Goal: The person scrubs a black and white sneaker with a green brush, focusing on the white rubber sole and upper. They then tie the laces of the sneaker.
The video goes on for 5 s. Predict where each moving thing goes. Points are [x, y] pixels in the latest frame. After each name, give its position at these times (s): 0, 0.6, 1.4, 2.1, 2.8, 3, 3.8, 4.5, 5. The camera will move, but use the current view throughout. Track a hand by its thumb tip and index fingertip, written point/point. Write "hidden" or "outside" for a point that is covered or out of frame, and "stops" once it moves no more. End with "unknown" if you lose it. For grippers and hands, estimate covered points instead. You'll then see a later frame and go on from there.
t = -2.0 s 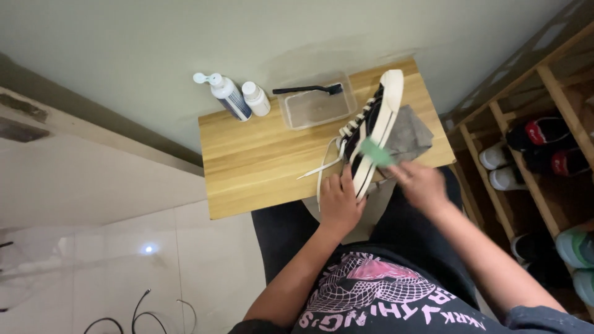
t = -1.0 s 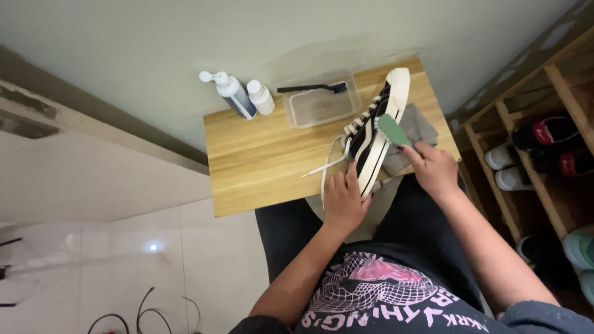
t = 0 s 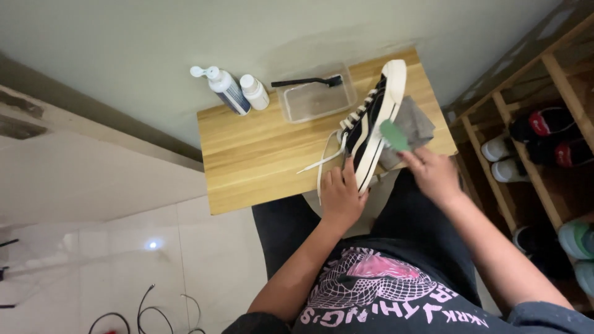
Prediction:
black and white sneaker: [372, 124] [372, 124] [373, 124] [377, 129] [395, 128] [386, 128] [398, 132] [317, 173] [328, 142]
green scrub brush: [397, 140] [391, 148] [384, 156] [414, 122] [404, 148] [386, 154] [440, 149] [333, 130] [428, 124]
left hand: [365, 189]/[349, 157] [364, 190]/[347, 157] [364, 189]/[349, 156] [369, 205]/[359, 159] [380, 204]/[384, 168] [376, 206]/[365, 164] [432, 217]/[416, 196] [376, 184]/[357, 167] [384, 127]/[368, 111]
right hand: [399, 155]/[407, 162] [395, 165]/[404, 174] [393, 168]/[404, 175] [415, 135]/[426, 146] [407, 162]/[407, 156] [395, 167]/[395, 153] [446, 167]/[440, 153] [353, 138]/[347, 143] [434, 144]/[431, 156]

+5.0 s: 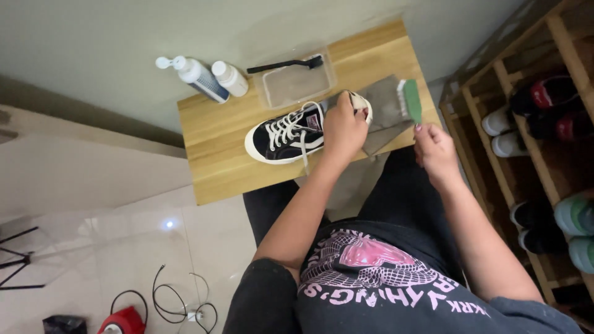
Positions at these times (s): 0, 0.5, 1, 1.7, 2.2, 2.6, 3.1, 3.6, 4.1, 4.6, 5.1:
green scrub brush: [412, 105] [403, 118] [379, 114] [380, 114] [382, 114] [382, 117] [382, 116] [383, 118] [384, 118] stops
left hand: [362, 112]/[347, 95] [358, 115]/[355, 86] [373, 126]/[358, 95] [371, 125]/[355, 115] [370, 124]/[355, 114] [369, 124]/[355, 114] [370, 124]/[355, 115] [370, 123]/[354, 114] [369, 126]/[353, 115] stops
right hand: [418, 126]/[415, 139] [407, 139]/[405, 148] [392, 132]/[387, 122] [386, 135]/[383, 122] [388, 138]/[390, 141] [385, 143]/[391, 151] [388, 144]/[394, 148] [391, 148]/[395, 149] [388, 145]/[395, 151] [392, 140]/[397, 144] [389, 146]/[394, 147]

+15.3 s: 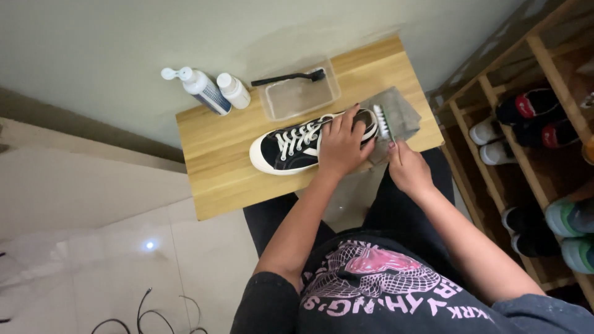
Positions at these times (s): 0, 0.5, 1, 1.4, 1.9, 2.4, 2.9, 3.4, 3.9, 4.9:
green scrub brush: [383, 125] [386, 136] [386, 140] [383, 140] [384, 133] [381, 121] [382, 123] [383, 123] [381, 123] [419, 129]
left hand: [376, 137]/[360, 127] [376, 135]/[359, 127] [375, 136]/[359, 127] [375, 136]/[359, 127] [374, 137]/[359, 128] [375, 137]/[359, 128] [376, 137]/[359, 128] [374, 137]/[359, 127] [377, 136]/[360, 126] [283, 158]/[280, 154]
right hand: [391, 145]/[388, 156] [392, 155]/[391, 167] [393, 159]/[393, 170] [387, 161]/[388, 169] [391, 151]/[389, 164] [391, 136]/[390, 148] [391, 140]/[394, 151] [392, 139]/[394, 150] [390, 142]/[389, 153] [430, 147]/[420, 159]

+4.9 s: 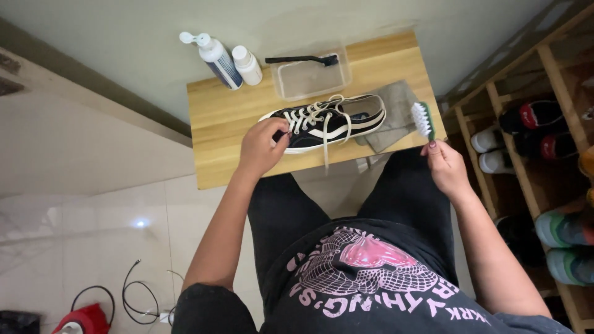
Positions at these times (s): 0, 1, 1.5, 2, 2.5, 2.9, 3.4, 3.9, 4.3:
black and white sneaker: [322, 122] [323, 121] [323, 122] [326, 124] [346, 128] [359, 123] [367, 150] [366, 119] [373, 117]
green scrub brush: [424, 123] [417, 141] [413, 145] [416, 149] [410, 152] [433, 150] [436, 151] [438, 151] [422, 115]
left hand: [289, 136]/[287, 131] [337, 143]/[348, 117] [326, 128]/[343, 120] [316, 129]/[327, 127] [338, 128]/[324, 138] [366, 138]/[351, 119] [368, 126]/[348, 131] [340, 101]/[338, 113] [343, 111]/[346, 115]
right hand: [433, 142]/[422, 153] [427, 158]/[416, 167] [423, 161]/[412, 170] [426, 166]/[414, 174] [418, 167]/[407, 175] [433, 168]/[418, 173] [434, 167]/[420, 174] [440, 167]/[421, 172] [429, 136]/[427, 128]

